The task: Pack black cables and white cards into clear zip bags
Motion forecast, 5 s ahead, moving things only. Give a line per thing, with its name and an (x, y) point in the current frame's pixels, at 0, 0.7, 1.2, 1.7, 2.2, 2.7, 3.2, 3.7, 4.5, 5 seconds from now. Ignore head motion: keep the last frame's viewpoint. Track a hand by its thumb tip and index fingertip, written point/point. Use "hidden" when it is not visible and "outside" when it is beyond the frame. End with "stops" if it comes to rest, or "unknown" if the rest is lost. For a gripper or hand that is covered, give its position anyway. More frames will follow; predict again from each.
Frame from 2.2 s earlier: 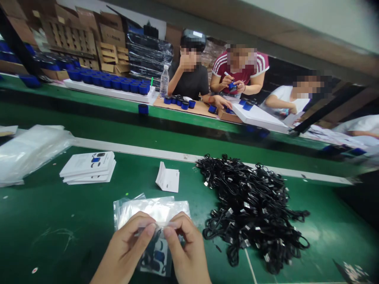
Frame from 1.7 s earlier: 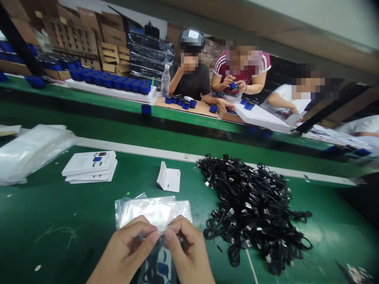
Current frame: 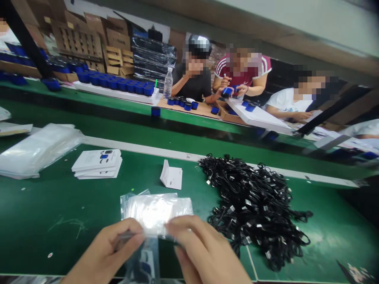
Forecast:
clear zip bag: hidden (159, 217) (164, 217) (155, 221) (153, 222) (154, 222) (152, 225) (152, 226) (155, 229) (154, 226)

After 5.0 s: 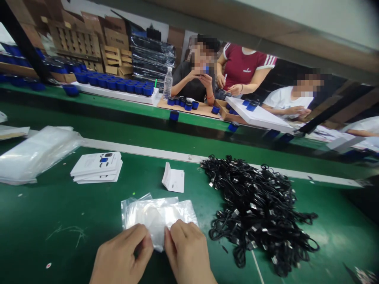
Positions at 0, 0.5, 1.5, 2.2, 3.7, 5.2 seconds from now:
clear zip bag: (156, 228) (153, 227) (139, 197) (147, 204) hidden (162, 212)
white printed card: hidden (169, 178) (142, 239) (156, 238) hidden (163, 214)
coiled black cable: hidden hidden hidden hidden (219, 227) (175, 239)
left hand: (146, 235)/(141, 253) (148, 222)/(141, 242) (131, 198)/(129, 215) (139, 206)/(132, 226) unknown
right hand: (170, 229)/(168, 247) (163, 167)/(170, 162) (150, 233)/(151, 221) (161, 242)/(155, 236) (218, 222)/(207, 219) (174, 256)/(160, 219)

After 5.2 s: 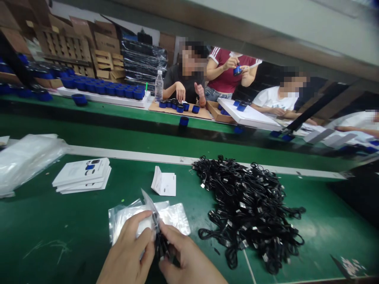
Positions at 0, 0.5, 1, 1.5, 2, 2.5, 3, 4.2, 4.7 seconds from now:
clear zip bag: (150, 219) (154, 224) (148, 251) (138, 247) (149, 250) (150, 247) (151, 249) (148, 262) (149, 263)
white printed card: (152, 221) (155, 222) (146, 251) (136, 249) (145, 251) (147, 246) (148, 251) (146, 264) (147, 266)
coiled black cable: (162, 246) (163, 255) (148, 253) (134, 250) (147, 248) (152, 245) (152, 250) (150, 261) (151, 265)
left hand: (148, 238)/(155, 234) (152, 246)/(158, 249) (154, 255)/(160, 225) (139, 218)/(137, 222) (142, 222)/(143, 228) (140, 221)/(140, 233) (145, 226)/(147, 238) (147, 232)/(149, 239) (150, 232)/(154, 238)
right hand: (162, 265)/(147, 226) (165, 228)/(162, 232) (155, 236)/(156, 249) (157, 241)/(162, 226) (165, 222)/(166, 232) (170, 220)/(170, 232) (166, 220)/(167, 233) (161, 230)/(159, 248) (162, 231)/(159, 248)

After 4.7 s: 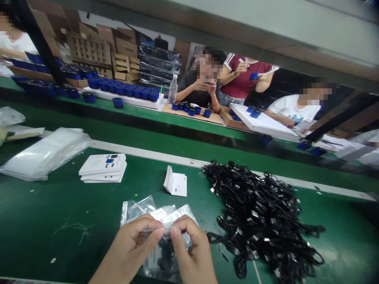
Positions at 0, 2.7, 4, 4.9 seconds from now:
right hand: (176, 227)/(172, 242) (165, 235)/(169, 247) (167, 224)/(163, 230) (160, 231)/(156, 245)

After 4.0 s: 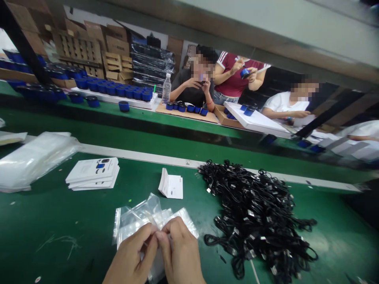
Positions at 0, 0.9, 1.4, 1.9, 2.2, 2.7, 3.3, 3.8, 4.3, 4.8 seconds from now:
clear zip bag: (153, 237) (147, 244) (146, 244) (136, 227) (136, 224) (136, 203) (146, 205) (152, 229) (151, 226) (151, 226)
white printed card: hidden hidden hidden (164, 182) (171, 185) (141, 240) (158, 232) (156, 230) (150, 221) (152, 223)
coiled black cable: (215, 241) (215, 241) (215, 241) (215, 241) (215, 241) (215, 241) (215, 241) (215, 241) (214, 239) (172, 233)
left hand: (160, 232)/(157, 249) (143, 238)/(136, 260) (133, 233)/(126, 253) (139, 226)/(132, 242) (139, 217)/(132, 234) (131, 204)/(131, 215) (142, 215)/(139, 226) unknown
right hand: (162, 231)/(158, 237) (154, 239)/(151, 255) (158, 227)/(157, 240) (160, 178)/(165, 179) (170, 179)/(172, 187) (152, 240)/(149, 241) (164, 236)/(157, 240) (167, 231)/(170, 222) (223, 241)/(219, 235) (178, 239)/(167, 234)

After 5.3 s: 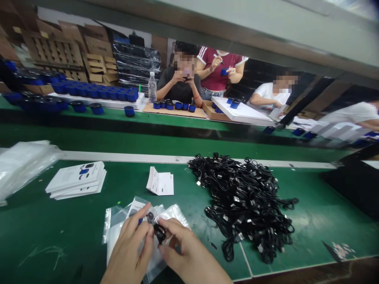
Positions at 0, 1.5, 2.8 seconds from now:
clear zip bag: (141, 226) (157, 249) (147, 246)
white printed card: (141, 223) (161, 251) (147, 252)
coiled black cable: (159, 231) (156, 249) (148, 252)
left hand: (152, 232)/(155, 238) (147, 229)/(145, 236) (144, 229)/(146, 240)
right hand: (161, 244)/(151, 225) (172, 223)/(174, 238) (152, 229)/(151, 247)

